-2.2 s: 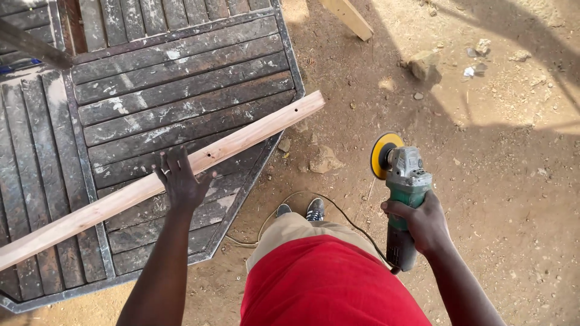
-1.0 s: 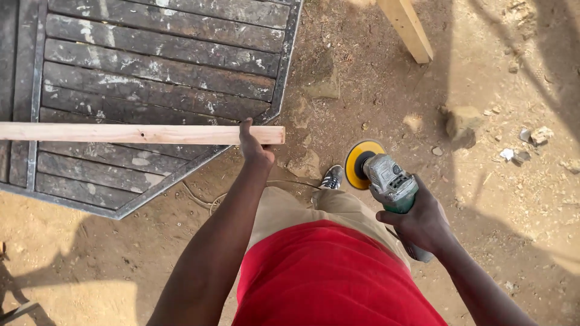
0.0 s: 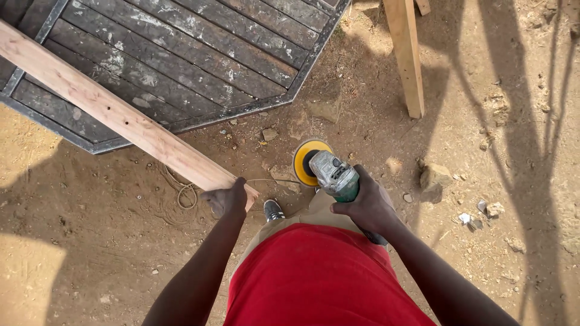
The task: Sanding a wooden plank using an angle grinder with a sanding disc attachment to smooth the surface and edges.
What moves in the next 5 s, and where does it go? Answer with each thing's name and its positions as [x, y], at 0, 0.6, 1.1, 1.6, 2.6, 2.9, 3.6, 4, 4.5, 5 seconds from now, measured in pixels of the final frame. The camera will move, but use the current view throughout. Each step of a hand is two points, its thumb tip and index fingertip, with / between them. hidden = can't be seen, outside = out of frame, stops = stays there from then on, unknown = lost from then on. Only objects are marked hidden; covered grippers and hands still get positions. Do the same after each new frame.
long pale wooden plank: [118, 115] [133, 117] [184, 105] [183, 110] [175, 111] [172, 111] [165, 109] [164, 113] [177, 111] [175, 116]
green angle grinder with yellow sanding disc: [338, 180] [388, 164] [343, 161] [325, 161] [334, 157] [323, 161] [356, 155] [364, 165] [361, 156] [344, 142]
left hand: [245, 180]/[209, 194] [232, 166]/[233, 173] [248, 125]/[251, 135] [245, 130]/[252, 135] [243, 133]/[251, 138] [243, 131]/[252, 134] [231, 134]/[234, 155] [249, 129]/[230, 154] [236, 123]/[235, 125] [234, 131]/[233, 129]
right hand: [329, 207]/[343, 180] [383, 190]/[395, 164] [348, 188]/[358, 154] [333, 187]/[340, 153] [339, 183]/[351, 152] [331, 189]/[340, 156] [353, 186]/[367, 157] [363, 194]/[376, 166] [360, 186]/[369, 152] [344, 172]/[353, 142]

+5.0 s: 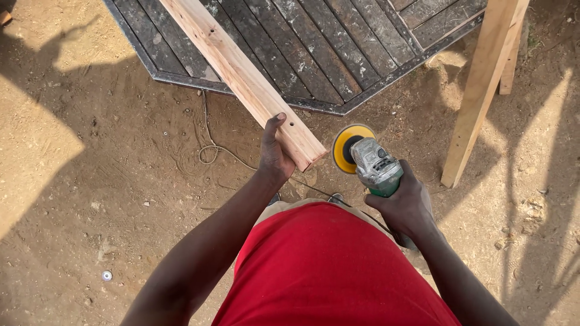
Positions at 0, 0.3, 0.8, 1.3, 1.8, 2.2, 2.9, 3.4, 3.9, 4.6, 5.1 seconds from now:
long pale wooden plank: [242, 76] [243, 75] [237, 75] [228, 80] [235, 91] [248, 106] [246, 110] [246, 108] [247, 105] [248, 104] [231, 105]
green angle grinder with yellow sanding disc: [378, 171] [360, 177] [356, 181] [377, 184] [365, 194] [363, 200] [370, 187] [366, 179] [361, 176] [389, 185] [388, 185]
left hand: [285, 113]/[284, 112] [287, 113]/[287, 110] [278, 118]/[280, 112] [264, 125]/[280, 117] [269, 113]/[274, 118] [273, 111]/[277, 114] [267, 113]/[270, 116] [270, 117]/[272, 119] [273, 118]/[275, 119] [288, 120]/[282, 127] [298, 167]/[266, 174]
right hand: [365, 198]/[386, 175] [355, 205]/[372, 177] [350, 210]/[367, 182] [361, 211]/[382, 189] [353, 222]/[372, 198] [354, 231]/[369, 203] [351, 211]/[371, 184] [350, 203]/[370, 179] [352, 203]/[367, 180] [369, 204]/[389, 182] [367, 207]/[388, 184]

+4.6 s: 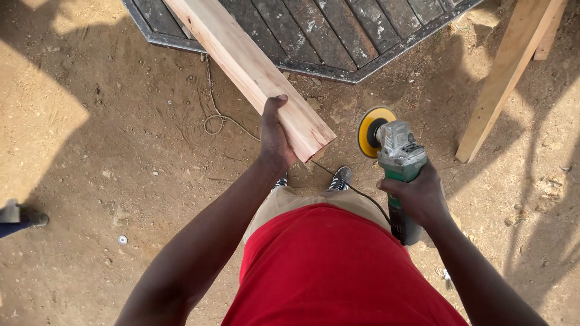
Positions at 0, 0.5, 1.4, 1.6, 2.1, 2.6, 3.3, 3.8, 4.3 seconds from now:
long pale wooden plank: [248, 71] [232, 72] [256, 75] [271, 79] [275, 79] [288, 88] [290, 94] stops
green angle grinder with yellow sanding disc: [401, 165] [400, 164] [415, 180] [404, 188] [387, 196] [376, 199] [400, 207] [397, 199] [394, 201]
left hand: [292, 90]/[286, 97] [304, 141]/[270, 148] [296, 116]/[285, 124] [316, 120]/[280, 118] [314, 105]/[298, 126] [329, 109]/[310, 130] [325, 114]/[309, 133] [320, 116]/[303, 135] [325, 113]/[305, 133]
right hand: [378, 184]/[401, 161] [375, 187]/[400, 162] [387, 208]/[411, 181] [380, 214]/[405, 187] [374, 225]/[400, 204] [366, 224]/[389, 199] [389, 233]/[411, 206] [385, 223]/[409, 202] [383, 224]/[406, 204]

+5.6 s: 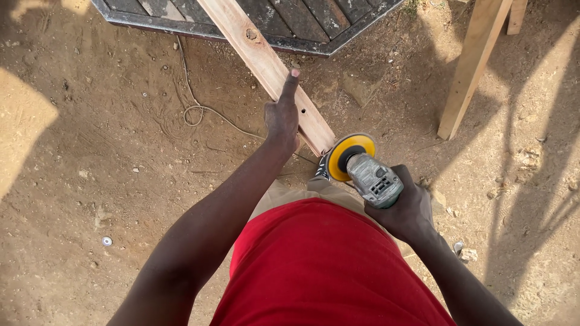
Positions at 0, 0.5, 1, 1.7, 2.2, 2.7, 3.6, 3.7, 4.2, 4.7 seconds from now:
long pale wooden plank: [267, 69] [269, 61] [271, 20] [270, 9] [275, 9] [271, 6] [272, 14] [276, 15] [277, 16] [280, 12]
green angle grinder with yellow sanding disc: [373, 179] [387, 169] [372, 167] [366, 171] [368, 164] [374, 157] [367, 164] [365, 171] [371, 168] [356, 175]
left hand: [295, 71]/[283, 100] [300, 60]/[286, 94] [317, 20]/[302, 52] [326, 10]/[303, 50] [321, 13]/[299, 44] [318, 19]/[303, 47] [319, 14]/[295, 36] [318, 12]/[296, 38] [318, 10]/[290, 36] [324, 5]/[297, 35]
right hand: [366, 201]/[390, 180] [371, 194]/[394, 174] [354, 187]/[379, 172] [353, 192]/[372, 174] [352, 188]/[374, 168] [354, 182]/[377, 161] [349, 187]/[374, 164] [351, 193]/[374, 168] [351, 194]/[366, 166] [348, 201]/[361, 175]

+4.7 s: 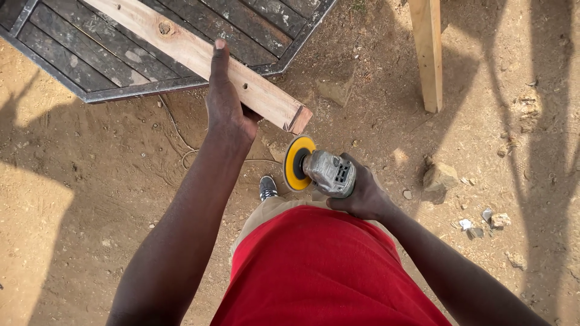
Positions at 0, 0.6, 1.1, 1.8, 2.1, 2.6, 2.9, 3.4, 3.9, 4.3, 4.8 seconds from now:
green angle grinder with yellow sanding disc: [328, 173] [334, 177] [342, 166] [345, 158] [341, 155] [342, 159] [340, 157] [339, 165] [344, 159] [344, 169] [352, 160]
left hand: [222, 42]/[229, 68] [222, 44]/[231, 67] [219, 51]/[229, 74] [223, 54]/[232, 73] [226, 52]/[237, 73] [227, 47]/[233, 74] [227, 51]/[236, 74] [226, 48]/[238, 71] [225, 49]/[234, 73] [225, 44]/[233, 71] [233, 36]/[238, 69]
right hand: [327, 199]/[334, 172] [335, 200]/[344, 176] [339, 189]/[353, 164] [338, 180]/[354, 156] [333, 177]/[351, 155] [334, 181]/[351, 157] [332, 179]/[351, 155] [333, 186]/[349, 161] [332, 183]/[352, 161] [338, 193]/[352, 172] [349, 187]/[361, 164]

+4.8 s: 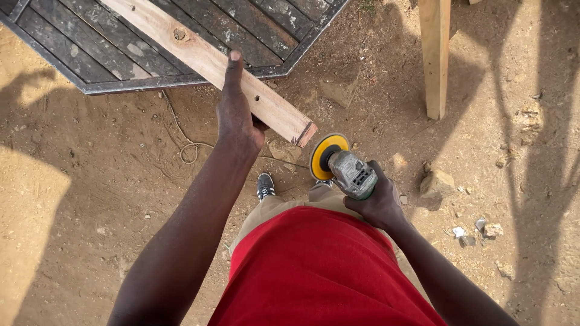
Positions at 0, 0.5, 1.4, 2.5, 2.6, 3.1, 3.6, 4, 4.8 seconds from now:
long pale wooden plank: [208, 62] [199, 78] [293, 33] [293, 33] [293, 33] [293, 33] [293, 33] [293, 33] outside
green angle grinder with yellow sanding disc: [352, 174] [379, 170] [238, 167] [8, 75] outside outside outside outside outside
left hand: [239, 53]/[242, 80] [275, 127]/[265, 138] [132, 191]/[129, 174] outside outside outside outside outside outside
right hand: [347, 201]/[361, 179] [365, 196]/[379, 177] [231, 196]/[244, 170] outside/[21, 75] outside outside outside outside outside

